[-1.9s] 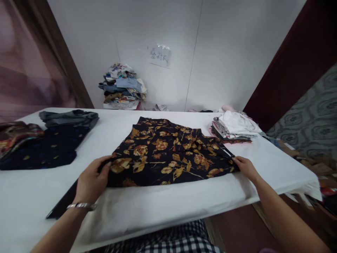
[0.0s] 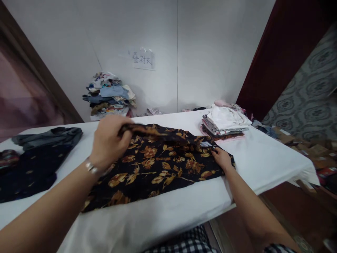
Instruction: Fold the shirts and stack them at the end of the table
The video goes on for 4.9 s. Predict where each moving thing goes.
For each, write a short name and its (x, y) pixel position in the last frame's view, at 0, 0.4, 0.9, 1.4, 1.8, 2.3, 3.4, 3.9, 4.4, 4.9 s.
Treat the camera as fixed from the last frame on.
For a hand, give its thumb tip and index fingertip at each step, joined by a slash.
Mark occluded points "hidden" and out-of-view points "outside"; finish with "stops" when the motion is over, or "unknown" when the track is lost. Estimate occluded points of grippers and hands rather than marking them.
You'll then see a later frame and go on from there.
black shirt with gold floral print: (158, 163) (156, 163) (153, 162) (156, 163) (156, 165) (159, 166) (160, 166) (160, 165) (165, 160) (164, 157)
left hand: (130, 130)/(134, 126) (112, 189)/(120, 187) (109, 199)/(118, 187) (117, 207)/(119, 188) (117, 181)/(121, 174) (127, 143)/(124, 140) (132, 138)/(128, 135) (125, 140)/(125, 140) (154, 125)/(153, 122) (146, 106)/(146, 107)
right hand: (212, 151)/(213, 151) (214, 151)/(211, 150) (222, 159)/(217, 155) (202, 173)/(201, 163) (198, 151)/(195, 149) (169, 126)/(170, 127) (173, 121)/(175, 120) (192, 133)/(192, 135) (193, 139)/(194, 140) (197, 140)/(196, 140)

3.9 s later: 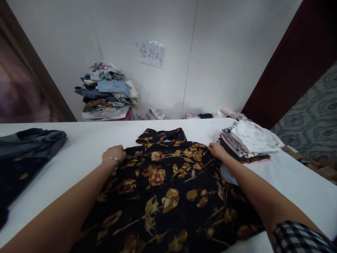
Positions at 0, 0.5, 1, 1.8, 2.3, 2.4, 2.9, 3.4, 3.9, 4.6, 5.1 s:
black shirt with gold floral print: (168, 190) (175, 184) (176, 181) (169, 197) (167, 190) (166, 191) (163, 190) (169, 210) (175, 219) (173, 234) (173, 210)
left hand: (124, 152)/(124, 151) (162, 134)/(162, 130) (156, 110)/(155, 111) (174, 99)/(180, 96) (149, 142)/(148, 135) (140, 146)/(139, 143) (129, 142)/(129, 142) (105, 211)/(116, 205) (92, 244)/(108, 231) (118, 249)/(125, 227) (164, 224)/(158, 202)
right hand: (208, 148)/(207, 150) (212, 158)/(212, 159) (217, 160)/(213, 159) (191, 138)/(190, 127) (192, 118)/(190, 121) (191, 123)/(191, 125) (193, 122)/(192, 121) (225, 168)/(218, 157) (229, 194)/(222, 184) (217, 250)/(208, 248) (226, 179)/(222, 170)

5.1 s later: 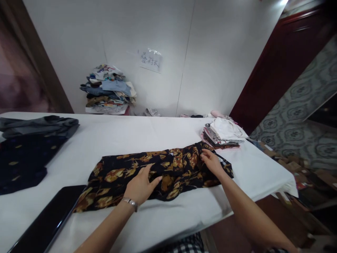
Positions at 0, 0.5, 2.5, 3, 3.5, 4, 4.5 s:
black shirt with gold floral print: (163, 173) (163, 172) (161, 174) (159, 172) (164, 168) (160, 167) (160, 168)
left hand: (157, 176)/(153, 167) (112, 161)/(115, 161) (132, 172)/(126, 176) unknown
right hand: (201, 155)/(200, 150) (199, 153)/(203, 146) (213, 150)/(212, 146) (209, 152)/(205, 146) unknown

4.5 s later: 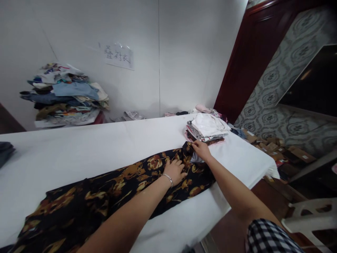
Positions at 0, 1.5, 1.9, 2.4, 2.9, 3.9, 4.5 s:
black shirt with gold floral print: (137, 186) (161, 191) (162, 191) (162, 190) (164, 189) (157, 190) (155, 194)
left hand: (186, 171)/(186, 166) (83, 196)/(82, 195) (30, 230)/(37, 222) (101, 197)/(96, 190) (46, 226)/(40, 220) (67, 218)/(68, 208) (68, 221)/(68, 209)
right hand: (193, 144)/(193, 146) (159, 198)/(152, 188) (162, 193)/(157, 189) (163, 193)/(155, 194) (168, 192)/(162, 194) (149, 170)/(147, 165) (144, 173)/(143, 164)

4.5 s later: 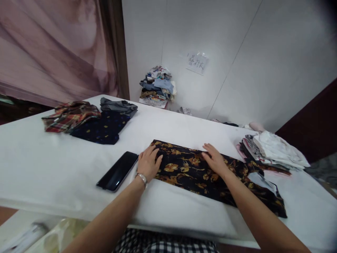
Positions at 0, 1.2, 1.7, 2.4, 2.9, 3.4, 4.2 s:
black shirt with gold floral print: (208, 174) (195, 170) (197, 171) (205, 171) (200, 171) (220, 178) (216, 174)
right hand: (202, 155)/(200, 148) (222, 160)/(228, 153) (221, 163)/(226, 159) (222, 164)/(225, 160) (194, 173)/(193, 162) (219, 162)/(215, 157) (201, 174)/(198, 164)

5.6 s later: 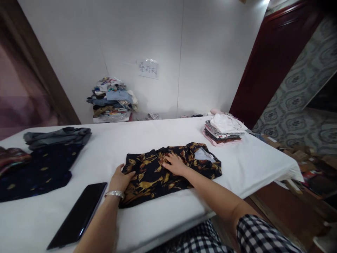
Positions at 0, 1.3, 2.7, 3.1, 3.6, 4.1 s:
black shirt with gold floral print: (168, 172) (188, 165) (185, 165) (182, 123) (170, 170) (170, 170)
left hand: (134, 170)/(124, 164) (182, 169)/(181, 161) (188, 148)/(187, 139) (165, 127)/(155, 110) (155, 185)/(148, 167) (154, 158)/(154, 158)
right hand: (163, 165)/(164, 157) (193, 171)/(189, 159) (197, 168)/(197, 172) (198, 138)/(196, 135) (194, 181)/(186, 171) (185, 158)/(182, 150)

